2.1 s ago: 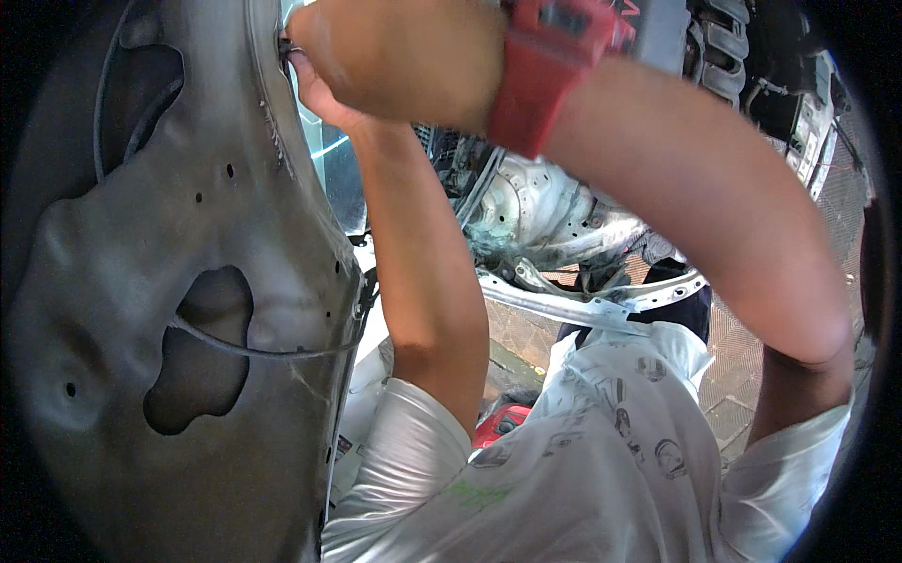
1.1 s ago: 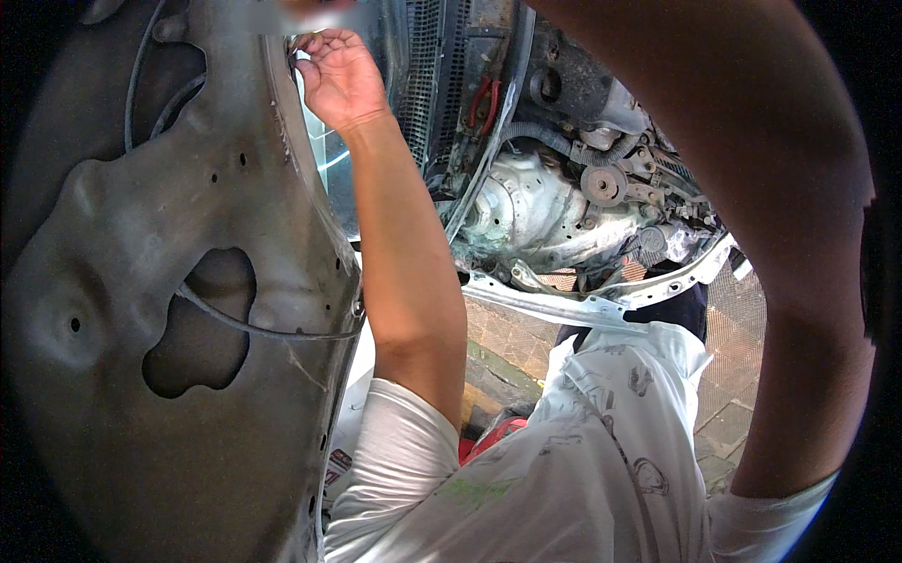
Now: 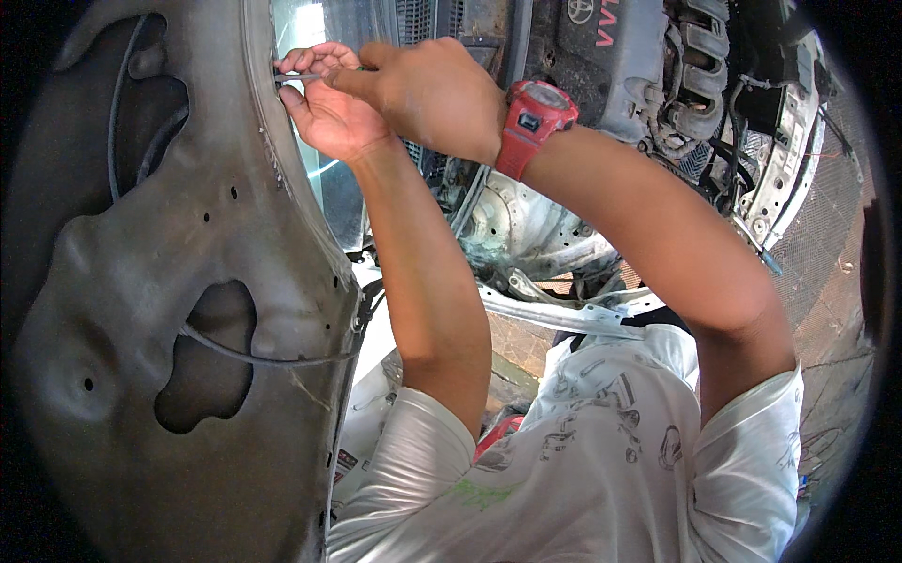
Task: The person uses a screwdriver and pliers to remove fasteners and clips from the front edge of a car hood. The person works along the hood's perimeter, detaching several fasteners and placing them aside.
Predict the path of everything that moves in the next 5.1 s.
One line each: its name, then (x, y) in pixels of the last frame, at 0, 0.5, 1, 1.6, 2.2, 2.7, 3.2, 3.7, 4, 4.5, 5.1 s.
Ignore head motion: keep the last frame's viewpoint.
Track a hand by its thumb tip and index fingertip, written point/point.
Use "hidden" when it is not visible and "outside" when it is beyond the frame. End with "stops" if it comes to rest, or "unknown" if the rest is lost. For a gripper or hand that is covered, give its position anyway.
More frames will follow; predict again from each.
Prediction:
green-handled screwdriver: (313, 76) hidden hidden (348, 128) (291, 162) (284, 167) (303, 151) (285, 133) (287, 166) (295, 140) (341, 108)
left hand: (274, 88)/(275, 67) (244, 113)/(262, 63) (326, 85)/(347, 55) (474, 127)/(422, 84) (469, 135)/(410, 91) (470, 134)/(411, 93) (469, 135)/(412, 92) (472, 135)/(413, 92) (469, 135)/(411, 92) (469, 135)/(412, 92) (470, 138)/(431, 91)
right hand: (371, 100)/(338, 81) (297, 122)/(294, 106) (322, 68)/(336, 56) (366, 120)/(361, 96) (284, 183)/(302, 136) (286, 157)/(273, 138) (296, 171)/(299, 151) (271, 143)/(262, 156) (286, 140)/(269, 145) (286, 170)/(298, 126) (351, 119)/(352, 92)

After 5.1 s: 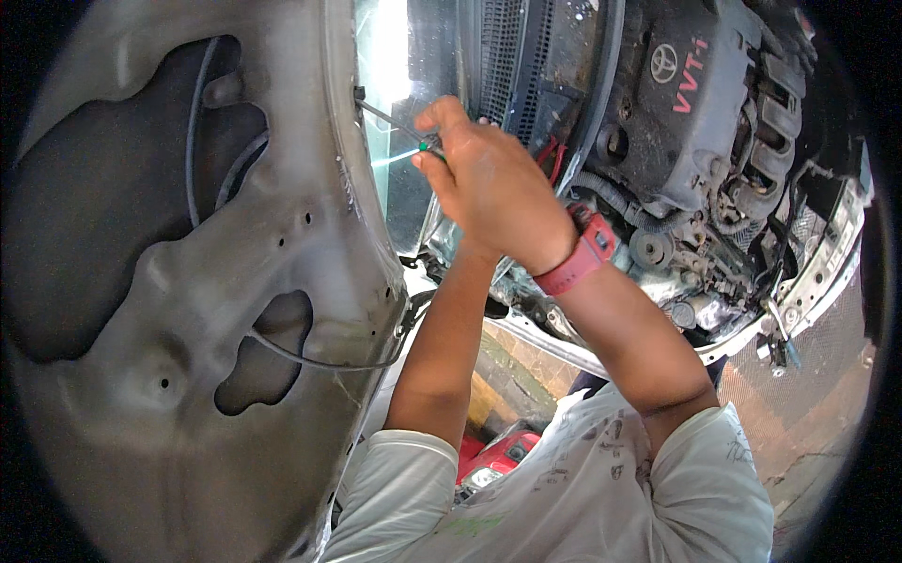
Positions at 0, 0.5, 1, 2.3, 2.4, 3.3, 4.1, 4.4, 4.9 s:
green-handled screwdriver: (419, 144) (438, 100) (401, 91) (387, 101) (386, 102) (392, 101) stops
black plastic washer nozzle clip: (359, 94) (359, 94) (355, 99) (349, 113) (349, 114) (353, 105) stops
left hand: (539, 175)/(508, 124) (532, 185)/(508, 133) (539, 190)/(494, 137) (490, 190)/(490, 169) (489, 186)/(487, 161) (493, 197)/(484, 169) (496, 190)/(492, 161) (502, 190)/(499, 163) (510, 188)/(501, 154)
right hand: (427, 157)/(431, 128) (446, 107)/(446, 96) (368, 87)/(362, 98) (349, 100)/(353, 116) (349, 99)/(352, 116) (362, 97)/(351, 115) (350, 101)/(354, 119) (354, 101)/(357, 114) (356, 105)/(360, 114)

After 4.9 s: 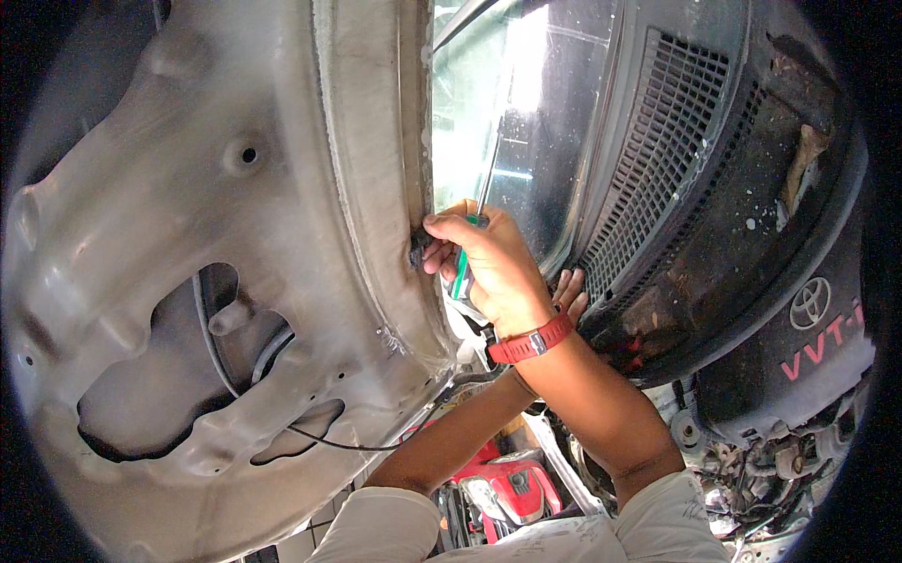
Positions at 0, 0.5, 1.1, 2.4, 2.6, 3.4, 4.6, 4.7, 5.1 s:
green-handled screwdriver: (478, 215) (483, 218) (476, 221) (435, 176) (430, 173) (453, 142) (479, 141) (474, 149) (454, 150)
left hand: (583, 332)/(589, 294) (585, 326)/(592, 290) (572, 317)/(583, 285) (611, 343)/(586, 276) (606, 339)/(582, 278) (605, 339)/(581, 281) stops
right hand: (429, 220)/(434, 227) (433, 219)/(439, 227) (430, 217)/(428, 231) (482, 112)/(451, 94) (467, 119)/(444, 98) (473, 130)/(461, 100) (494, 126)/(504, 116) (508, 137)/(506, 125) (472, 145)/(443, 130)

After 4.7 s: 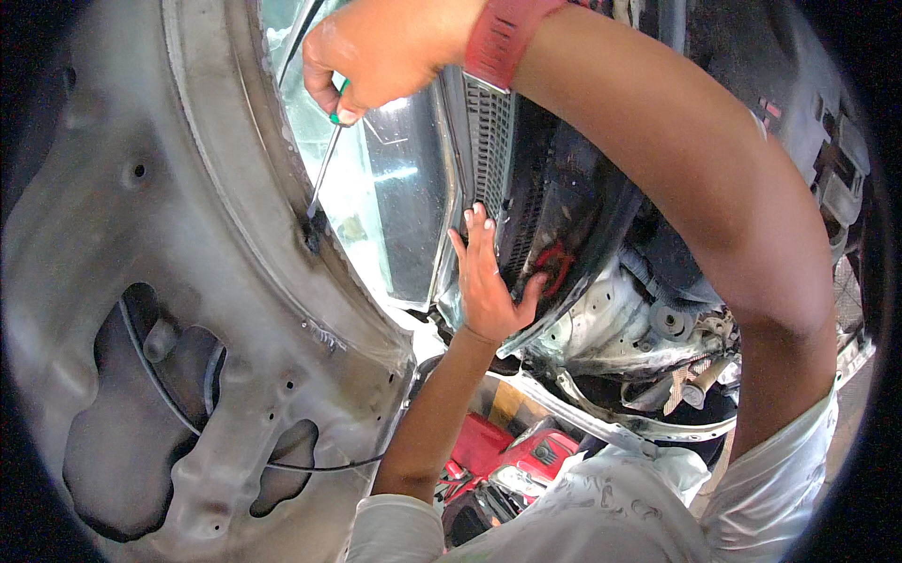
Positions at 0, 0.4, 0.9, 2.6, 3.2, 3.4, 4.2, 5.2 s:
green-handled screwdriver: (337, 124) (310, 121) (295, 159) (334, 179) (334, 176) (318, 160) (322, 163) (317, 169)
red-handled pliers: (555, 258) (555, 258) (555, 258) (555, 258) (568, 258) (566, 256) (372, 332) (348, 328)
left hand: (542, 269)/(487, 218) (541, 271)/(488, 218) (543, 268)/(489, 217) (542, 257)/(490, 213) (570, 269)/(554, 254) (570, 272)/(552, 251) (358, 325)/(373, 301) (348, 308)/(351, 281)
right hand: (360, 101)/(360, 95) (326, 113)/(298, 110) (285, 116)/(294, 111) (364, 156)/(353, 130) (367, 136)/(353, 109) (334, 122)/(334, 100) (350, 133)/(346, 107) (343, 144)/(343, 116)

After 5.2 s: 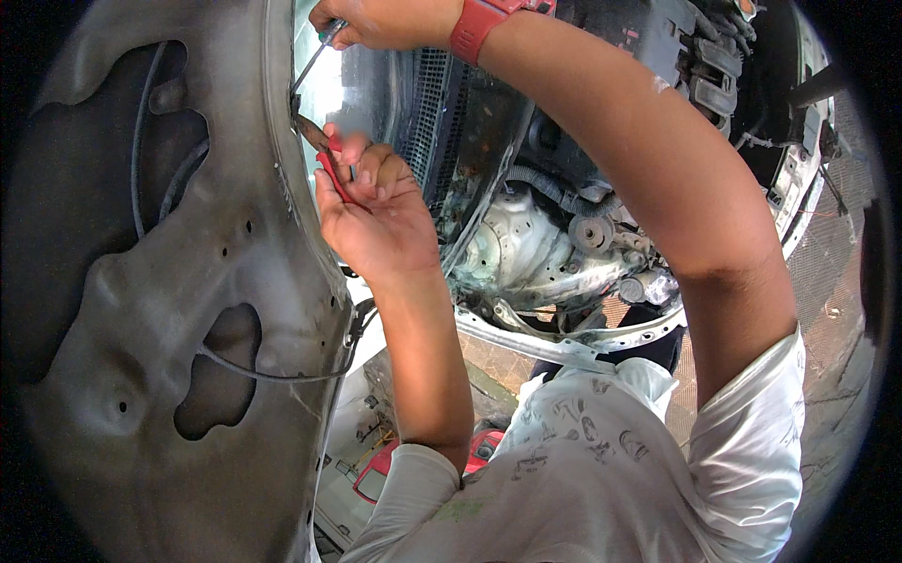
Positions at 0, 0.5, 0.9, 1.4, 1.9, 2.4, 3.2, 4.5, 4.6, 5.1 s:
green-handled screwdriver: (326, 39) (322, 44) (301, 60) (324, 57) (402, 62) (509, 123) (514, 55) stops
red-handled pliers: (327, 149) (318, 145) (329, 137) (333, 149) (424, 158) (490, 168) (482, 222) stops
black plastic washer nozzle clip: (296, 106) (296, 106) (296, 106) (296, 106) (296, 106) (296, 106) (296, 106) (332, 106) stops
left hand: (315, 165)/(329, 126) (317, 150)/(323, 123) (316, 159)/(327, 120) (328, 161)/(338, 122) (401, 166)/(413, 136) (469, 170)/(470, 142) (310, 101)/(315, 94) (352, 97)/(335, 79) (349, 98)/(335, 83) (361, 111)/(347, 106)
right hand: (336, 41)/(338, 26) (333, 53)/(336, 29) (315, 45)/(307, 40) (348, 54)/(326, 46) (395, 85)/(417, 67) (491, 157)/(498, 139) (503, 235)/(504, 182) (607, 313)/(604, 292) (596, 306)/(593, 284) (331, 117)/(334, 88)

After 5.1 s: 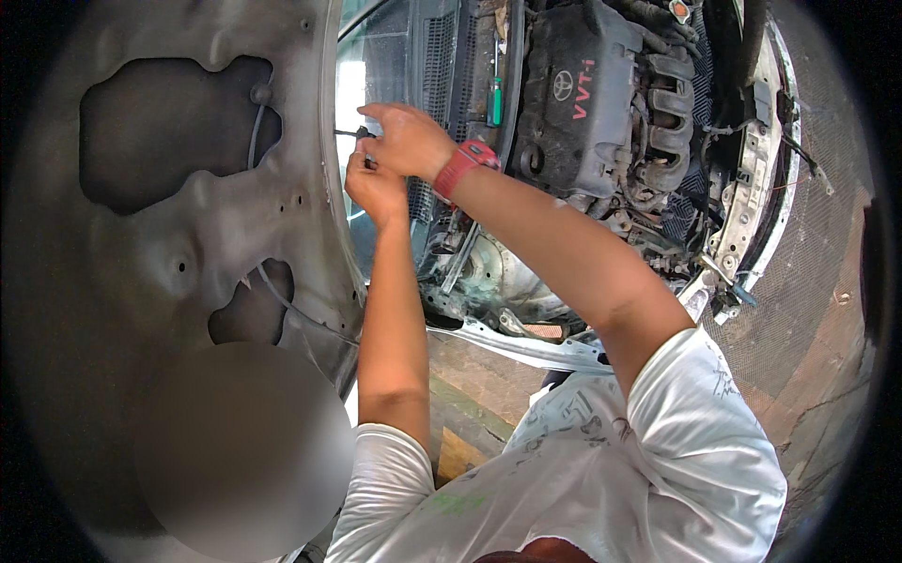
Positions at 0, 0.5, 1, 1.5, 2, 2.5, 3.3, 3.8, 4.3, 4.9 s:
black plastic washer nozzle clip: (364, 134) (365, 137) (362, 142) hidden hidden hidden hidden hidden (592, 251) (665, 369)
left hand: (383, 141)/(372, 138) (341, 144)/(347, 131) (332, 145)/(349, 118) (334, 137)/(354, 120) (339, 124)/(343, 126) (345, 123)/(357, 116) (339, 123)/(345, 118) (399, 209)/(398, 195) (462, 305)/(444, 286) (571, 402)/(570, 388)
right hand: (362, 140)/(364, 120) (358, 128)/(359, 133) (343, 128)/(350, 147) (335, 142)/(354, 152) (341, 131)/(353, 141) (343, 132)/(352, 137) (401, 141)/(414, 146) (525, 236)/(513, 233) (642, 206)/(563, 223) (716, 346)/(651, 320)

